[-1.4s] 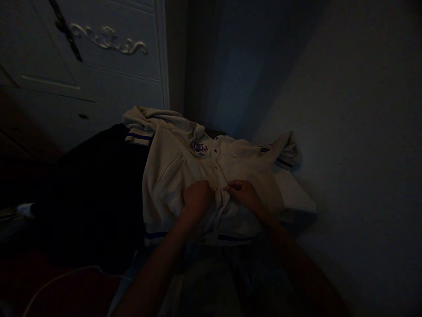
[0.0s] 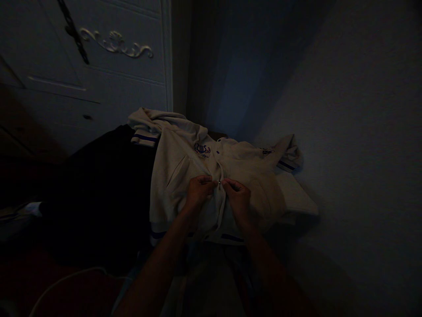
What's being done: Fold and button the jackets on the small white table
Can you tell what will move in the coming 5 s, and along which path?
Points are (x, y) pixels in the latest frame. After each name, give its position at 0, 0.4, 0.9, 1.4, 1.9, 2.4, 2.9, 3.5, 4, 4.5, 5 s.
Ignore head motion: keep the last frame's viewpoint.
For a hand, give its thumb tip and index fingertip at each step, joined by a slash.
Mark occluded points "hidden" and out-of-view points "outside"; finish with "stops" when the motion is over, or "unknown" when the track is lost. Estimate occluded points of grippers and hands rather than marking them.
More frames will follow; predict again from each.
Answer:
left hand: (218, 182)/(213, 180) (217, 183)/(212, 180) (215, 183)/(209, 180) (214, 186)/(209, 180) (214, 187)/(213, 185) (212, 167)/(210, 167) (215, 169)/(212, 169) (215, 158)/(215, 162) stops
right hand: (223, 181)/(222, 180) (224, 186)/(219, 179) (220, 181)/(215, 184) (220, 184)/(215, 187) (219, 187)/(217, 190) (215, 170)/(218, 164) (224, 168)/(222, 169) (223, 161)/(222, 160) (222, 160)/(220, 159) (222, 160)/(215, 160) (219, 159)/(213, 160)

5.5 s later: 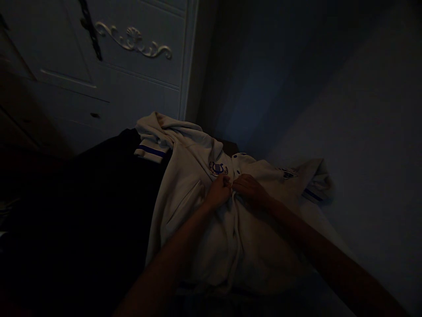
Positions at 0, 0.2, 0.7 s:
right hand: (237, 191)/(230, 190) (240, 192)/(232, 190) (232, 172)/(233, 165)

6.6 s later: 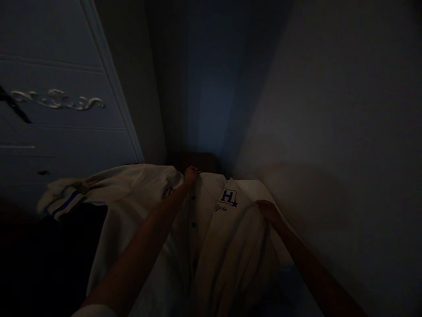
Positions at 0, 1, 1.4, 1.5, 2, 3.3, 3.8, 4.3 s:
cream varsity jacket with blue trim: (195, 242) (191, 249) (192, 250) (192, 253) (190, 253) (188, 255) outside (181, 286)
left hand: (203, 170)/(200, 168) (202, 219)/(201, 201) (181, 237)/(181, 218) (167, 246)/(166, 227) outside/(109, 302) (76, 205)/(63, 203) (39, 215)/(65, 203) (155, 239)/(159, 223)
right hand: (258, 202)/(254, 202) (222, 202)/(222, 191) (223, 200)/(222, 191) (222, 201)/(222, 193) (201, 218)/(201, 210) (172, 251)/(171, 235) (177, 231)/(172, 223) (211, 289)/(215, 289)

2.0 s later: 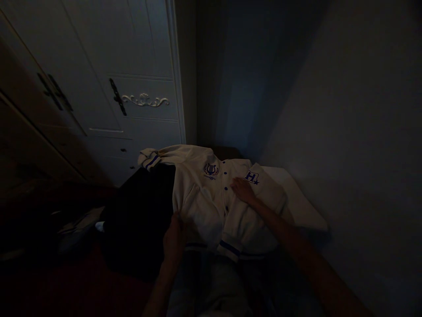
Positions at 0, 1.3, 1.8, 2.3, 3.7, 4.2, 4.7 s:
cream varsity jacket with blue trim: (224, 203) (223, 203) (210, 189) (225, 205) (227, 202) (228, 204) (227, 199)
left hand: (185, 224)/(180, 212) (158, 161)/(150, 160) (186, 138)/(187, 139) (211, 178)/(210, 173) (183, 163)/(183, 170) (181, 165)/(183, 169) (182, 160)/(183, 169)
right hand: (231, 185)/(231, 181) (212, 200)/(210, 192) (222, 177)/(214, 180) (244, 209)/(246, 211) (246, 231)/(245, 229) unknown

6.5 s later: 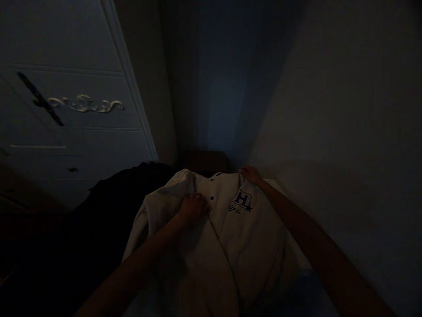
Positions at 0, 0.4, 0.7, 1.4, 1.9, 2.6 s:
cream varsity jacket with blue trim: (211, 242) (212, 242) (215, 245) (211, 248) (206, 245) (211, 251)
left hand: (211, 205)/(207, 199) (222, 198)/(220, 186) (221, 198)/(220, 188) (245, 242)/(244, 221) (243, 241)/(243, 222) outside/(180, 311)
right hand: (241, 170)/(242, 170) (241, 191)/(244, 179) (240, 195)/(241, 184) (243, 176)/(244, 176) (244, 181)/(247, 184) (281, 295)/(277, 289)

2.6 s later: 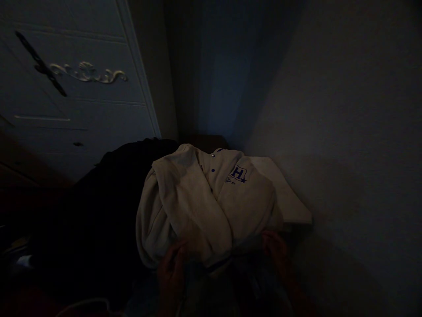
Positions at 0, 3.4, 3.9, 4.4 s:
cream varsity jacket with blue trim: (210, 207) (212, 248) (208, 256) (208, 271)
left hand: (183, 247)/(185, 244) (181, 313)/(191, 301) unknown
right hand: (265, 236)/(262, 236) outside/(223, 287) (251, 306)/(235, 282) (281, 278)/(257, 291)

